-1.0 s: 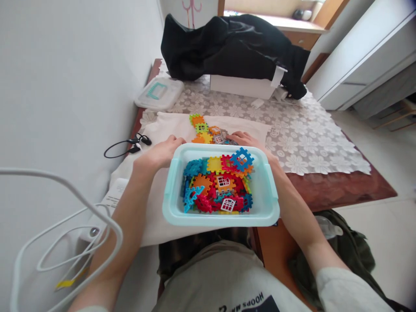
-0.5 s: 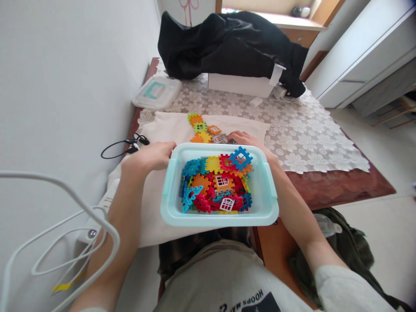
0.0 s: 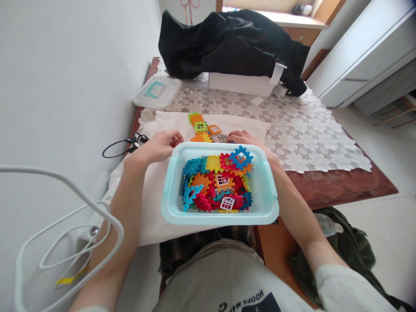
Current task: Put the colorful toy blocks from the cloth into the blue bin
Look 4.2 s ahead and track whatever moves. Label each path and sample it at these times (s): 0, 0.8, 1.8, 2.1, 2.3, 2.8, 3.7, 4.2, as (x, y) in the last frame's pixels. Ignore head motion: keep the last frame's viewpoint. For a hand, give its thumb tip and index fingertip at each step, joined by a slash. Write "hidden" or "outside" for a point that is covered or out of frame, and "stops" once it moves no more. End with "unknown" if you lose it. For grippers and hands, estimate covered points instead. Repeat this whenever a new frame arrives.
orange gear-edged toy block: (197, 139) (197, 139) (193, 139) (190, 139) (189, 139) (183, 139) (195, 147) (193, 177)
bunch of purple, grey and orange toy blocks: (223, 139) (227, 139) (232, 140) (233, 140) (234, 140) (237, 139) (253, 128) (219, 184)
right hand: (231, 151)/(227, 147) (232, 148)/(227, 136) (233, 150)/(226, 141) (234, 150)/(227, 142) (235, 149)/(229, 142) (239, 149)/(232, 140) (256, 142)/(252, 124) (246, 163)/(233, 146)

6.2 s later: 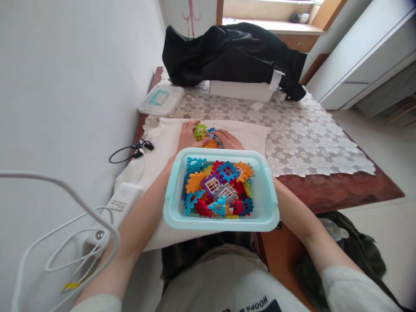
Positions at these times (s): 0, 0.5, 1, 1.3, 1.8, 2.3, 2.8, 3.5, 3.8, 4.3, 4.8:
bunch of lime green and orange toy blocks: (200, 133) (207, 139) (207, 141) (209, 142) (203, 143) (205, 142) (207, 142) (207, 141) (205, 142) (197, 139) (182, 131)
bunch of orange and blue toy blocks: (212, 140) (214, 141) (216, 140) (217, 141) (216, 143) (218, 143) stops
grey window and light blue toy blocks: (220, 144) hidden hidden hidden hidden hidden (211, 140) (209, 143) stops
left hand: (214, 134)/(200, 122) (211, 148)/(207, 129) (214, 142)/(211, 132) (209, 150)/(214, 136) (200, 151)/(206, 139) (201, 152)/(207, 142) (203, 153)/(209, 146) (203, 153)/(207, 143) (205, 152)/(207, 145) (200, 149)/(197, 139) (180, 146)/(182, 125)

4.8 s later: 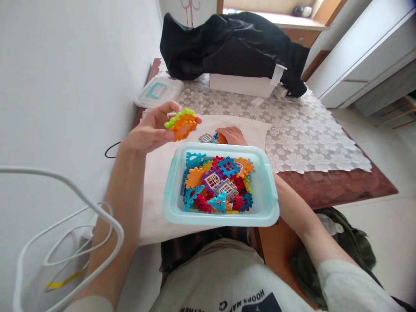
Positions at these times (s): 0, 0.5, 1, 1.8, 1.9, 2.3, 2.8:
bunch of lime green and orange toy blocks: (181, 125) (200, 174) stops
bunch of orange and blue toy blocks: (220, 138) (221, 138) (222, 136) (224, 139) (223, 139) (220, 140) (230, 137)
left hand: (180, 139)/(182, 119) (196, 141)/(203, 132) (208, 147)/(212, 138) (195, 148)/(201, 144) (195, 150)/(201, 147) (193, 152)/(200, 152) (193, 151)/(203, 147)

